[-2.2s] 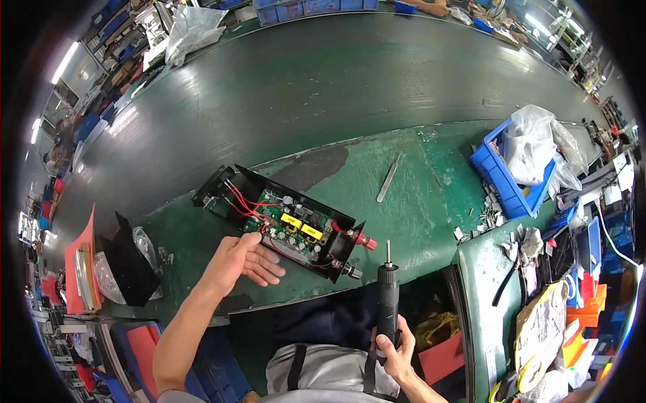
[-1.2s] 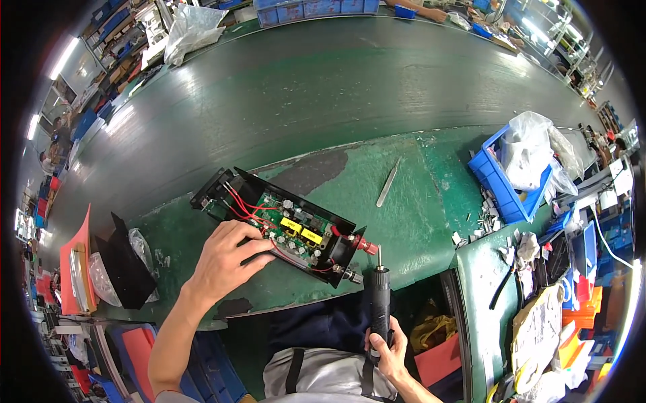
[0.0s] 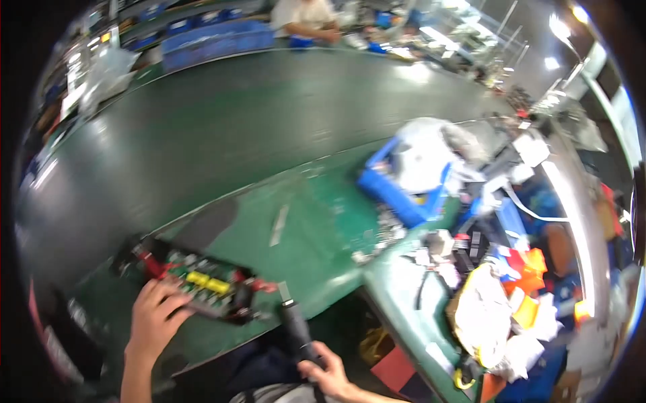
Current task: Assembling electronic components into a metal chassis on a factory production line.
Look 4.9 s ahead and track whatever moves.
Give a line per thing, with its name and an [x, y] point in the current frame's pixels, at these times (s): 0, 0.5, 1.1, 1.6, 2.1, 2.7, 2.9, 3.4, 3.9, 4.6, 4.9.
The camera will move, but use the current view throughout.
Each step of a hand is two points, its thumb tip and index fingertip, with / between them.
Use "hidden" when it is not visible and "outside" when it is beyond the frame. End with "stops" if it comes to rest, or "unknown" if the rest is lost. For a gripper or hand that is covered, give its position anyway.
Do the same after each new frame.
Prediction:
black metal chassis with circuit board: [192, 280] [196, 280] [200, 285] [200, 291] [207, 287] stops
black electric screwdriver: [301, 338] [298, 333] [303, 335] [298, 336] [311, 331] [299, 331] [298, 323] [299, 327] [301, 330] [301, 332] [301, 336]
left hand: [184, 314]/[181, 301] [192, 317]/[187, 304] [216, 322]/[206, 302] [216, 324]/[204, 303] [175, 286]/[174, 282] [180, 294]/[179, 289] [180, 289]/[183, 281] [181, 287]/[183, 281] [183, 284]/[181, 283] [180, 283]/[176, 286] [176, 288]/[176, 290]

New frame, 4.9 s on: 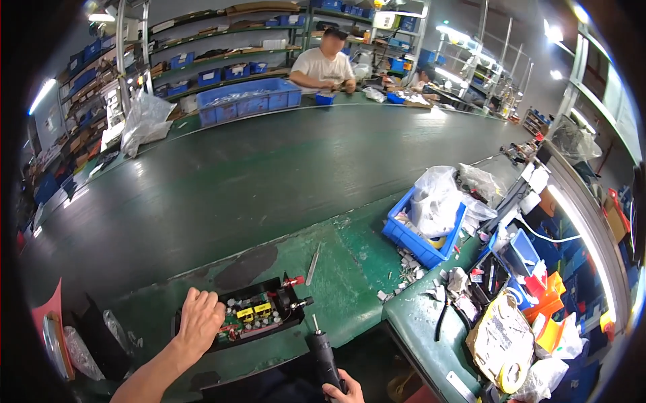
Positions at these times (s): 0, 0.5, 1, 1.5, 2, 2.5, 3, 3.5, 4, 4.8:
black metal chassis with circuit board: [242, 314] [254, 305] [261, 301] [257, 297] [260, 291] [251, 309] [242, 313] [245, 314] [246, 319] [250, 329]
black electric screwdriver: [326, 366] [342, 347] [346, 331] [331, 327] [335, 345] [339, 362] [342, 377] [313, 388] [314, 394] outside
left hand: [214, 315]/[214, 317] [229, 309]/[227, 309] [235, 293]/[229, 294] [250, 285]/[236, 277] [256, 284]/[253, 288] [251, 305]/[247, 306] [247, 332]/[239, 327] [267, 341]/[257, 330] [261, 348]/[256, 332] [260, 359]/[259, 336]
right hand: [320, 385]/[322, 373] [335, 378]/[336, 371] [344, 370]/[346, 356] [339, 366]/[338, 366] [355, 356]/[358, 343] [349, 360]/[344, 366] outside/[335, 393] outside/[316, 396] outside [344, 396]/outside

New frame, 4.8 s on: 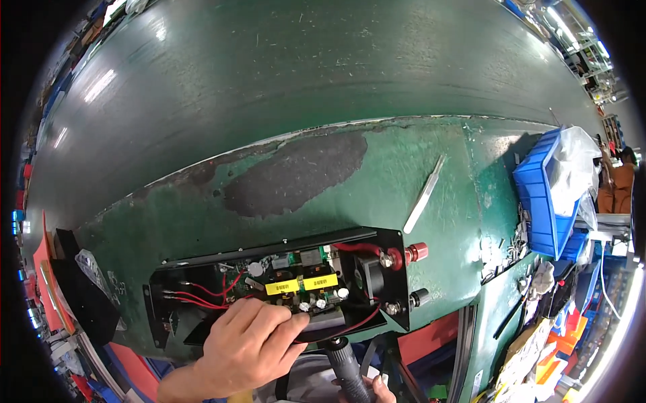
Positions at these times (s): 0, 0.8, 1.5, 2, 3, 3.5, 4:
black metal chassis with circuit board: [283, 292] [283, 294] [281, 292] [286, 276] [275, 265] stops
black electric screwdriver: [348, 373] [352, 381] [351, 375] [341, 357] [323, 356] [325, 356] [333, 352]
left hand: [294, 342]/[300, 318] [293, 353]/[301, 323] [291, 349]/[297, 324] [291, 316]/[281, 308] [275, 313]/[268, 294] [275, 313]/[269, 295] [283, 316]/[274, 298]
right hand: [381, 377]/[333, 377] [374, 377]/[329, 383] [356, 369]/[325, 387] [375, 371]/[335, 361] [358, 366]/[319, 365] [362, 359]/[319, 367] [361, 353]/[314, 358]

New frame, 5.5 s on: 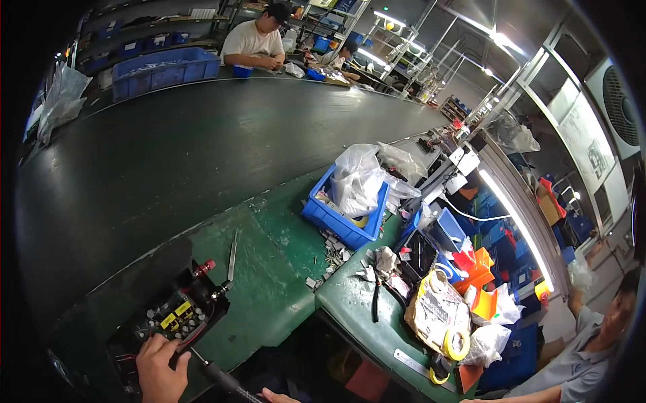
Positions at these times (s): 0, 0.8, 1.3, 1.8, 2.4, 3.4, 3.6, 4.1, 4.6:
black metal chassis with circuit board: [170, 324] [164, 321] [178, 302] [172, 311] [180, 310] [170, 321] [173, 318] [174, 319] [184, 324]
black electric screwdriver: [232, 385] [301, 273] hidden hidden hidden [296, 247] stops
left hand: [185, 362]/[175, 348] [192, 352]/[181, 347] [208, 327]/[200, 323] [202, 324]/[198, 324] [210, 335]/[206, 331] [147, 305]/[144, 303] [150, 304]/[148, 303] [149, 303]/[149, 301] [155, 315]/[152, 307]
right hand: [261, 388]/outside [303, 302]/[310, 283] [294, 248]/[312, 236] [272, 232]/[274, 216] [267, 280]/[266, 268] [206, 326]/[216, 322] [208, 324]/[222, 323] [207, 326]/[222, 327] [219, 341]/[227, 336]

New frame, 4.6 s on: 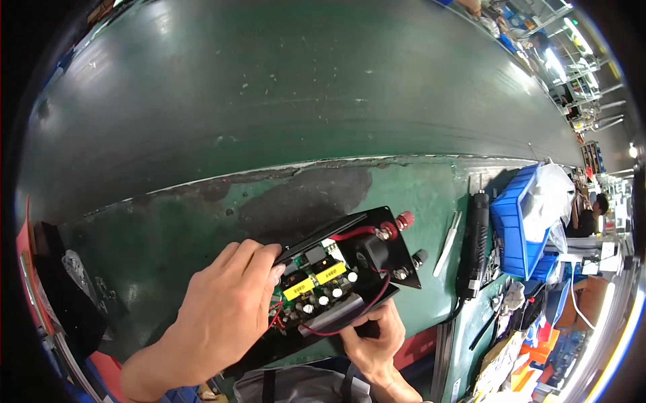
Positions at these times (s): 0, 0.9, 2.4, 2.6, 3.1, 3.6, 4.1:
black metal chassis with circuit board: [308, 290] [293, 273] [297, 267] [291, 262] [285, 273] [268, 260] [293, 288]
left hand: [272, 274]/[270, 257] [249, 237]/[244, 231] [258, 247]/[252, 240] [251, 251]/[246, 246] [226, 281]/[226, 273] [217, 288]/[218, 269] [247, 313]/[237, 286]
right hand: [336, 316]/[355, 321] [323, 302]/[336, 301] [320, 285]/[335, 283] [348, 283]/[359, 280] [384, 263]/[393, 254] [383, 263]/[392, 254] [389, 264]/[395, 260]

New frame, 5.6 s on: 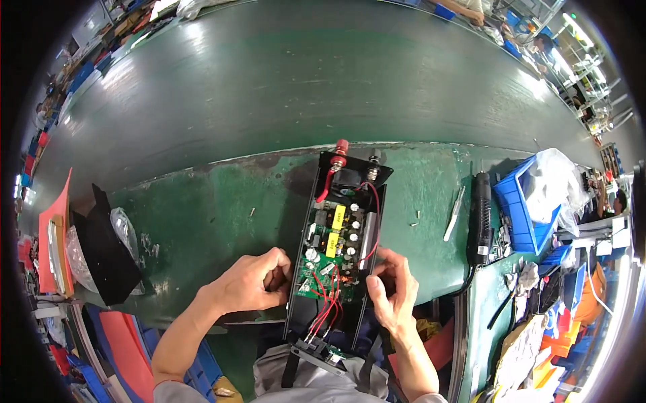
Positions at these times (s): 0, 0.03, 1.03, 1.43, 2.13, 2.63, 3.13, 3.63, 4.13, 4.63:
black metal chassis with circuit board: [334, 252] [334, 251] [335, 251] [334, 252] [336, 253] [337, 255] [337, 254] [330, 244] [319, 236] [318, 239]
small silver screw: hidden hidden [236, 234] [224, 253] [224, 253] [224, 253] [224, 253] hidden hidden hidden
left hand: [285, 297]/[280, 273] [284, 298]/[279, 273] [225, 242]/[232, 234] [295, 240]/[294, 215] [273, 217]/[272, 204] [312, 248]/[302, 218] [309, 244]/[303, 217] [311, 219]/[317, 201] [298, 205]/[310, 188] [297, 229]/[318, 202]
right hand: [363, 276]/[378, 249] [361, 276]/[375, 250] [360, 275]/[376, 249] [359, 277]/[376, 251] [363, 277]/[379, 250] [371, 270]/[386, 232] [367, 264]/[370, 234] [396, 262]/[405, 232] [416, 226]/[416, 215] [429, 220]/[428, 209]

